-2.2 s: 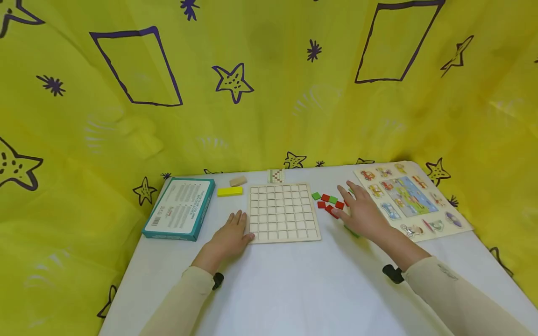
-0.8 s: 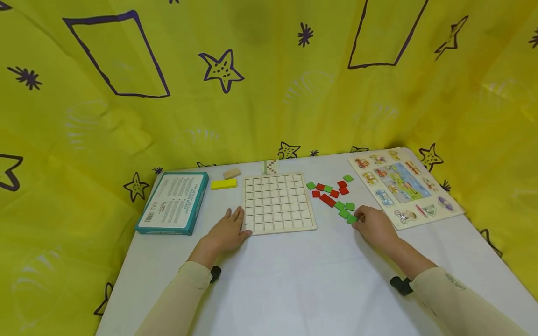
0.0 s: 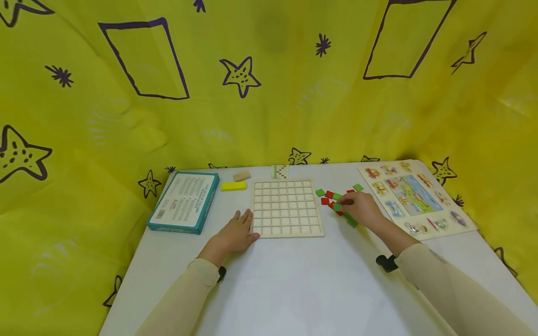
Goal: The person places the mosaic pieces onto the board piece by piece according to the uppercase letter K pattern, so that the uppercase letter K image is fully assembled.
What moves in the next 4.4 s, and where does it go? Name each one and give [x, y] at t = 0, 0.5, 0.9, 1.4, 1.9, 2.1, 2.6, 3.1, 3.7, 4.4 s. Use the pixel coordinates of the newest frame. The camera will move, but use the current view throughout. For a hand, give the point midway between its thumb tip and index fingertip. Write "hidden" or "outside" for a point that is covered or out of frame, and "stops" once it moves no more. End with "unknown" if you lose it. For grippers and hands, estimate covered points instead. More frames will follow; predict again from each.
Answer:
green square tile: [338, 207] [310, 192] [295, 188] [280, 183] [269, 182] [268, 183] stops
right hand: [343, 206] [314, 192] [299, 188] [285, 182] [274, 181] [272, 182] [270, 183] [270, 185] [277, 183] [316, 190]

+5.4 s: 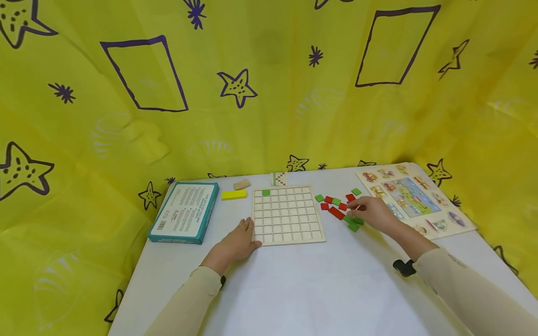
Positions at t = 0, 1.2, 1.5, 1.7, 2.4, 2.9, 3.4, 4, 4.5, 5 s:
green square tile: [354, 227] [351, 226] [351, 226] [351, 227] [335, 211] [314, 199] [299, 194] [287, 194] [276, 195] [269, 197]
right hand: [352, 211] [355, 226] [354, 225] [353, 227] [339, 210] [317, 198] [303, 193] [290, 193] [280, 195] [274, 196]

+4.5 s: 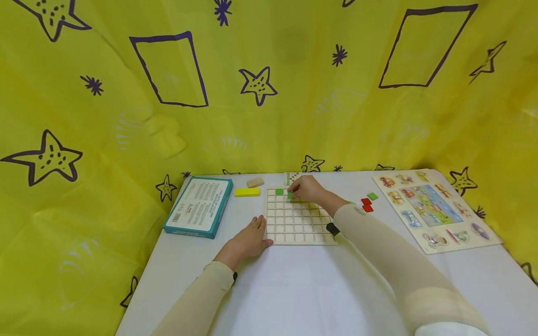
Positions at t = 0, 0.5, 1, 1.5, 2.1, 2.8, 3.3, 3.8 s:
green square tile: [290, 195] [283, 196] stops
right hand: [294, 195] [288, 195] [283, 196] [282, 197] [282, 195] [303, 196] [320, 198] [338, 202]

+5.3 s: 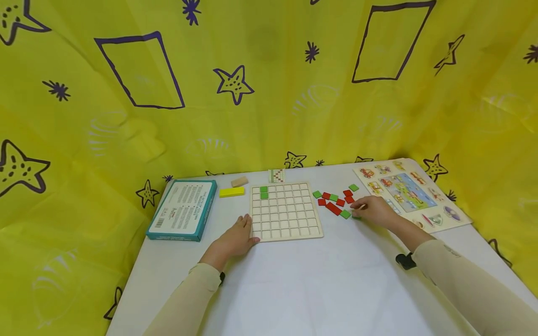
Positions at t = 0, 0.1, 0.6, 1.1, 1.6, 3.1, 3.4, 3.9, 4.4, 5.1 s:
green square tile: [356, 216] [355, 216] [355, 214] [355, 214] [346, 204] [289, 194] [280, 195] [271, 196] [264, 199] [263, 203]
right hand: [356, 211] [358, 213] [358, 215] [359, 213] [349, 203] [292, 193] [284, 194] [274, 195] [268, 197] [266, 200]

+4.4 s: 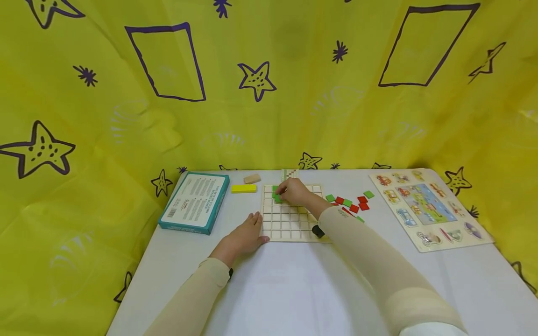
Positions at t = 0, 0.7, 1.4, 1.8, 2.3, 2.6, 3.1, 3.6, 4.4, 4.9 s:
right hand: [281, 197] [279, 200] [279, 200] [285, 195] [297, 197] [308, 197] [326, 199] [341, 205] [355, 213] [361, 218]

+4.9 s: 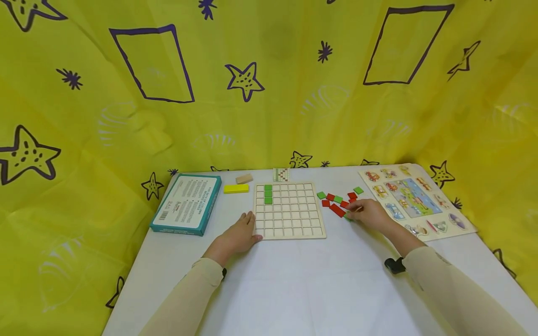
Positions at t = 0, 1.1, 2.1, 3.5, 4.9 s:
green square tile: [348, 217] [349, 216] [318, 197] [281, 197] [268, 208]
right hand: [351, 214] [352, 217] [323, 196] [285, 197] [271, 207]

